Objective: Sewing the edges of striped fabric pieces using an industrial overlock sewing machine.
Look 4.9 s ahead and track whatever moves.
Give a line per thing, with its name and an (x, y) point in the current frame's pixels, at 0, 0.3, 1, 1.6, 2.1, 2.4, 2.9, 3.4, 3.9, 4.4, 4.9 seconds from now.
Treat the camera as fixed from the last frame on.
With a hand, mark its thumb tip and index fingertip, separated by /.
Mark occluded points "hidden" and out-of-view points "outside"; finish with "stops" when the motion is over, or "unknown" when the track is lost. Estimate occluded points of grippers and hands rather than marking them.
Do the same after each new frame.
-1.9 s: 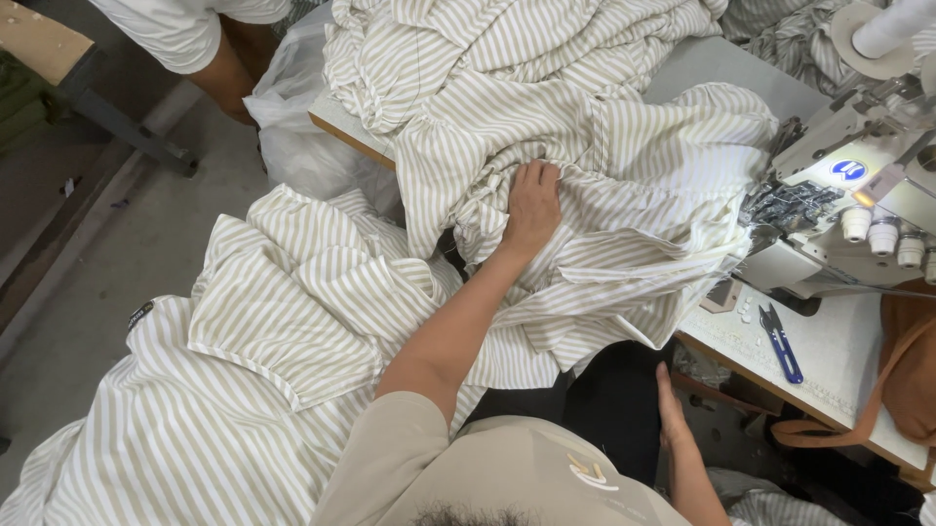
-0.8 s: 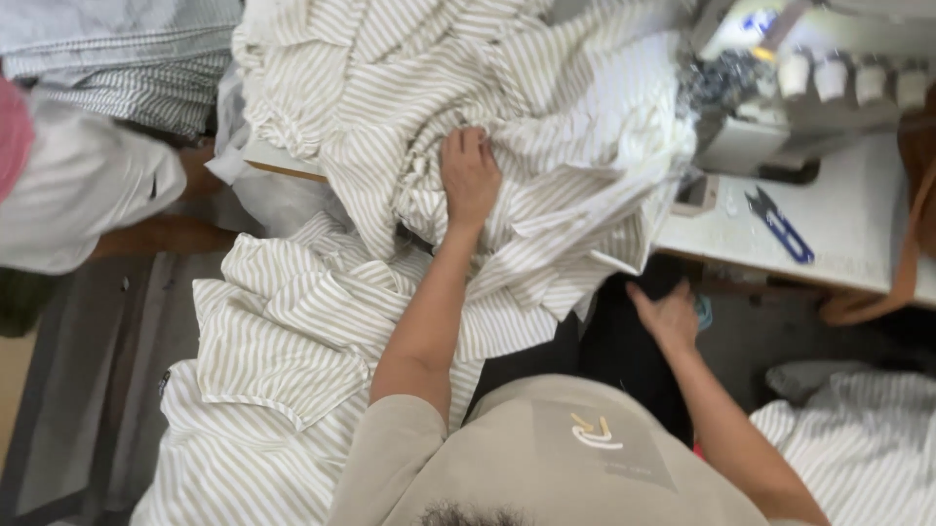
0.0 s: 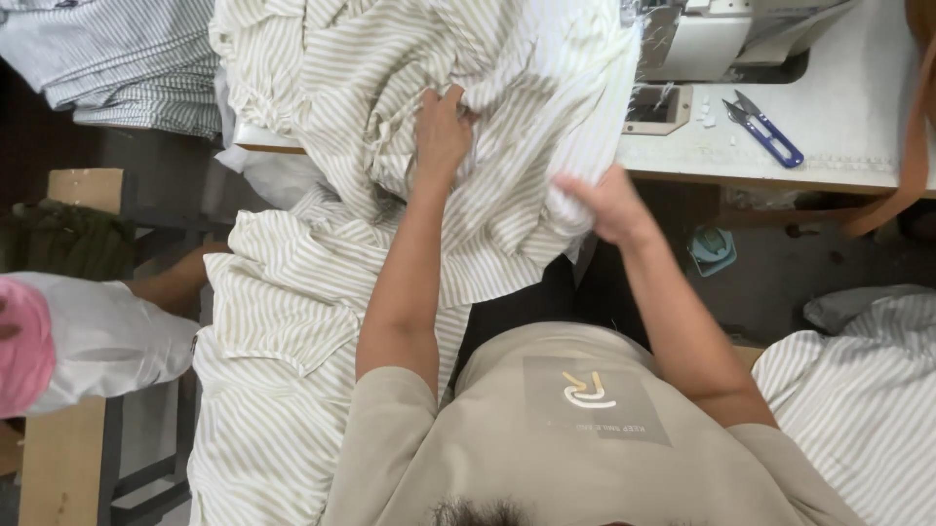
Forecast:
beige and white striped garment: (505, 131) (503, 102) (504, 94) (515, 105) (522, 87) (517, 93) (505, 102) (506, 93) (505, 91) (509, 93) (516, 99)
left hand: (461, 118)/(462, 102) (388, 36)/(402, 0) (553, 142)/(532, 116) (561, 83)/(547, 52) (547, 56)/(545, 40) (627, 113)/(613, 87) (598, 52)/(598, 71) (621, 28)/(615, 38) (607, 46)/(600, 53) (618, 47)/(608, 55) (609, 108)/(606, 116)
right hand: (552, 182)/(554, 146) (570, 243)/(549, 231) (568, 155)/(560, 150) (621, 84)/(618, 78) (628, 87)/(623, 91) (596, 135)/(606, 157) (607, 100)/(601, 86) (601, 74)/(595, 89) (622, 93)/(616, 95) (600, 97)/(611, 118) (609, 114)/(603, 112)

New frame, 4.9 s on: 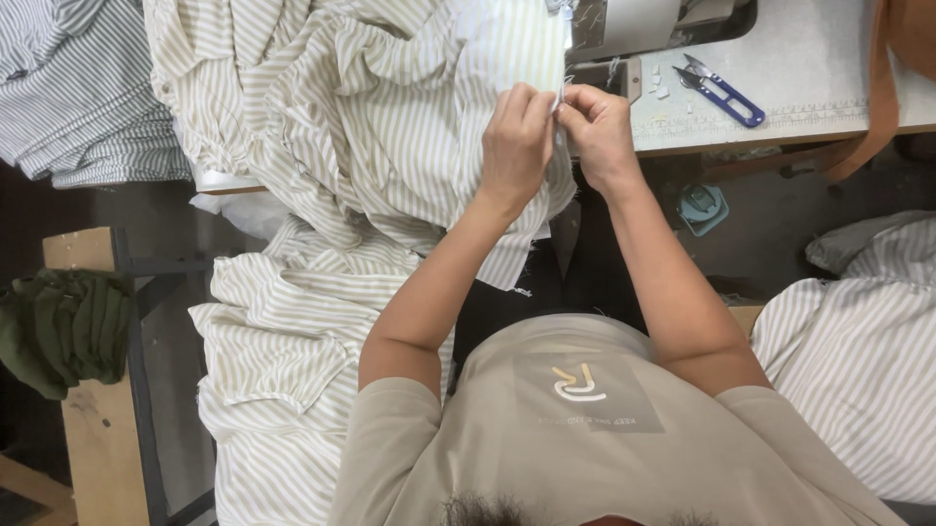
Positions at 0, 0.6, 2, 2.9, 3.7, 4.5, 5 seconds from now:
beige and white striped garment: (453, 110) (455, 111) (462, 106) (458, 112) (455, 116) (444, 100) (439, 95)
left hand: (549, 104)/(548, 113) (554, 123)/(543, 132) (485, 87)/(457, 66) (532, 101)/(538, 92) (479, 74)/(493, 74) (521, 55)/(547, 21) (523, 39)/(540, 26)
right hand: (554, 107)/(546, 107) (549, 88)/(555, 111) (559, 71)/(564, 91) (564, 68)/(569, 89) (564, 67)/(567, 86) (562, 71)/(562, 85) (559, 72)/(557, 81)

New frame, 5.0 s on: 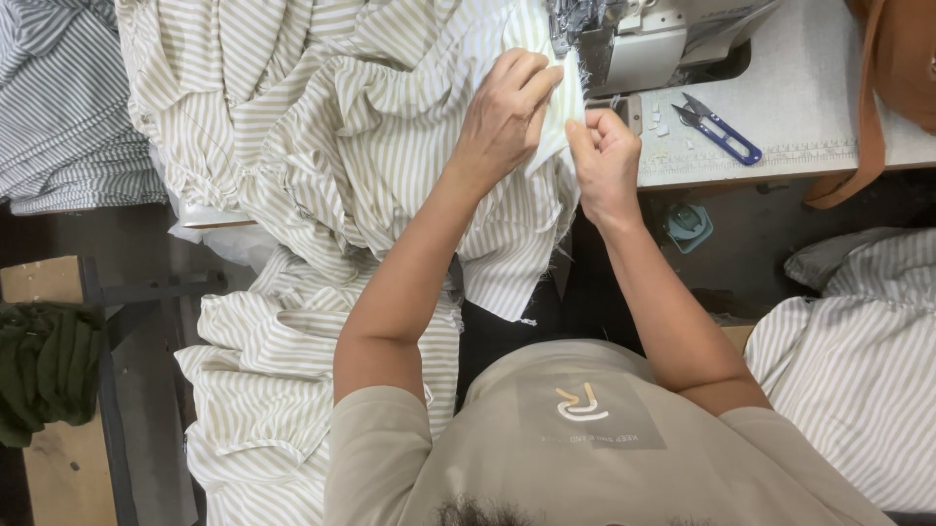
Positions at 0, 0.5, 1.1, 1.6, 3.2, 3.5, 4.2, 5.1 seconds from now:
beige and white striped garment: (450, 143) (454, 149) (467, 172) (462, 177) (455, 162) (458, 170) (482, 160) (489, 150)
left hand: (537, 92)/(555, 82) (533, 85)/(541, 84) (530, 217)/(524, 194) (520, 222)/(530, 212) unknown
right hand: (570, 121)/(568, 130) (567, 104)/(581, 110) (562, 200)/(555, 199) (551, 134)/(543, 140) (535, 146)/(536, 160) (543, 137)/(538, 153) (579, 131)/(586, 152) (581, 135)/(586, 130)

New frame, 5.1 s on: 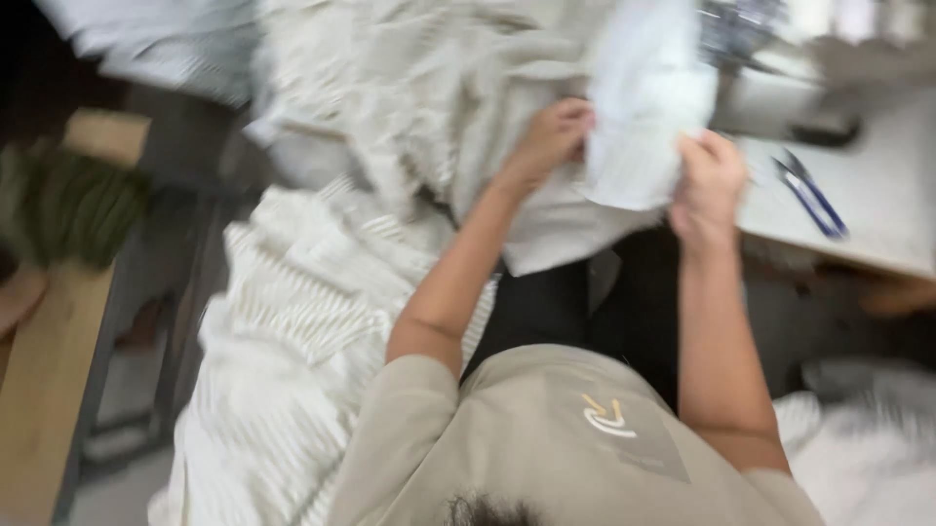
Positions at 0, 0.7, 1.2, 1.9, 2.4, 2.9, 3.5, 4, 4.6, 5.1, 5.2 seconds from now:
beige and white striped garment: (585, 124) (556, 108) (549, 102) (568, 127) (577, 113) (580, 112) (577, 96) (577, 94) (582, 89) stops
left hand: (593, 119)/(598, 118) (617, 78)/(624, 50) (617, 87)/(617, 84) (612, 92)/(616, 90) (600, 111)/(597, 115) (597, 81)/(602, 79) (657, 107)/(676, 97) (659, 94)/(668, 98) (662, 95)/(676, 91) (664, 95)/(683, 85) (668, 94)/(685, 83)
right hand: (677, 136)/(683, 134) (652, 121)/(667, 140) (640, 122)/(663, 145) (669, 119)/(667, 131) (661, 121)/(661, 131) (665, 122)/(658, 136) (660, 119)/(656, 125) (668, 100)/(668, 116) (676, 99)/(669, 104) (673, 105)/(670, 119) (670, 111)/(664, 118)

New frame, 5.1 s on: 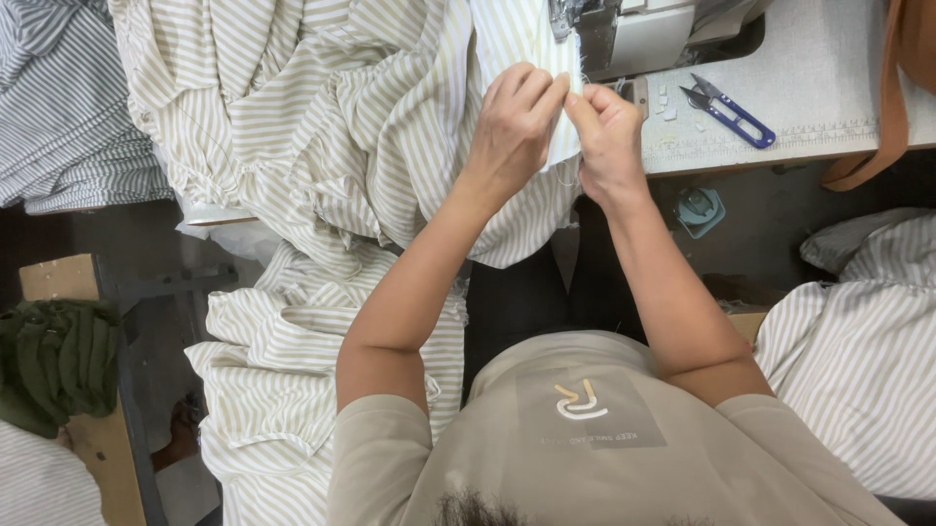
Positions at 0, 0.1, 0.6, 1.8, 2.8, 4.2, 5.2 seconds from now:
beige and white striped garment: (468, 114) (468, 110) (466, 106) (485, 147) (476, 205) (430, 216) (504, 224)
right hand: (566, 97)/(569, 112) (567, 103)/(563, 110) (567, 98)/(565, 112) (557, 144)/(565, 146) (549, 297)/(553, 291) (511, 268)/(528, 277) (579, 279)/(585, 280)

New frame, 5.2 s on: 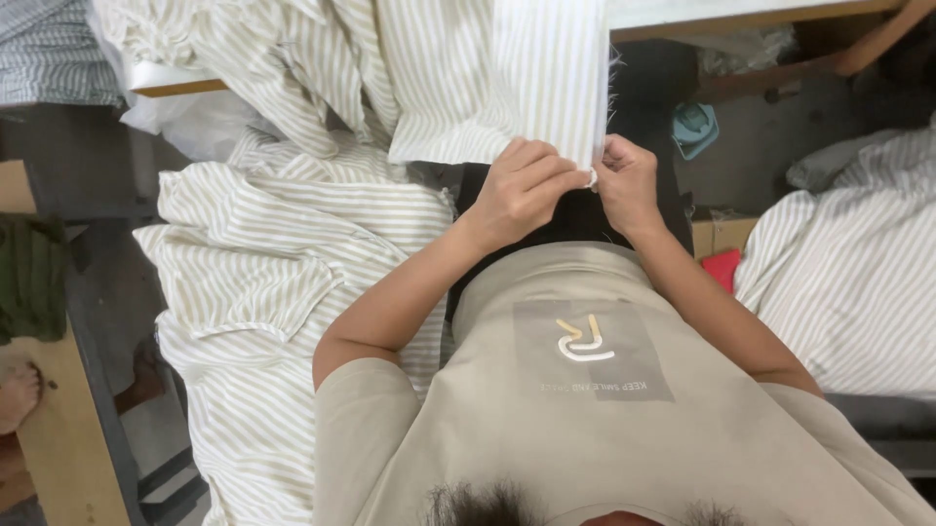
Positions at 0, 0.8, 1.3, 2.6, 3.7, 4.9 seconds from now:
beige and white striped garment: (497, 66) (502, 87) (488, 73) outside outside outside
left hand: (577, 168)/(589, 181) (589, 183)/(608, 180) (576, 180)/(586, 177) (562, 157)/(552, 187) (569, 170)/(565, 178) outside
right hand: (574, 153)/(579, 156) (599, 183)/(576, 160) (599, 186)/(566, 152) outside (572, 23)/(581, 22) (576, 10)/(564, 13)

